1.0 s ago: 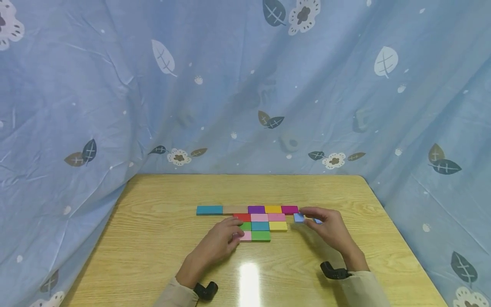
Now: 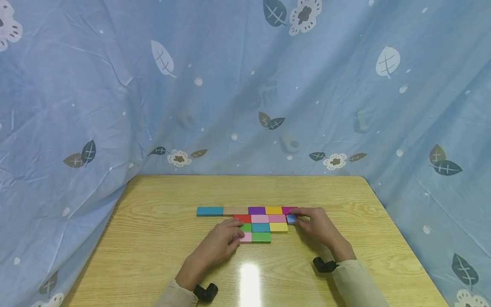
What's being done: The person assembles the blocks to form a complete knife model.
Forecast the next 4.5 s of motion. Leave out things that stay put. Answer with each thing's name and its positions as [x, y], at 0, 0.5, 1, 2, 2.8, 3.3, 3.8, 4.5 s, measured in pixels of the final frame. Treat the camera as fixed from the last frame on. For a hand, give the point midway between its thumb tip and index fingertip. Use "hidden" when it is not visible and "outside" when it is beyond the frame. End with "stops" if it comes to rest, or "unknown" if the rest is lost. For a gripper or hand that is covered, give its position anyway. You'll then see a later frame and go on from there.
small light blue square block: hidden hidden hidden [319, 221] [318, 220] [301, 223] [285, 229] [277, 233]
right hand: [294, 219] [292, 218] [293, 218] [323, 214] [323, 218] [306, 222] [289, 229] [281, 232]

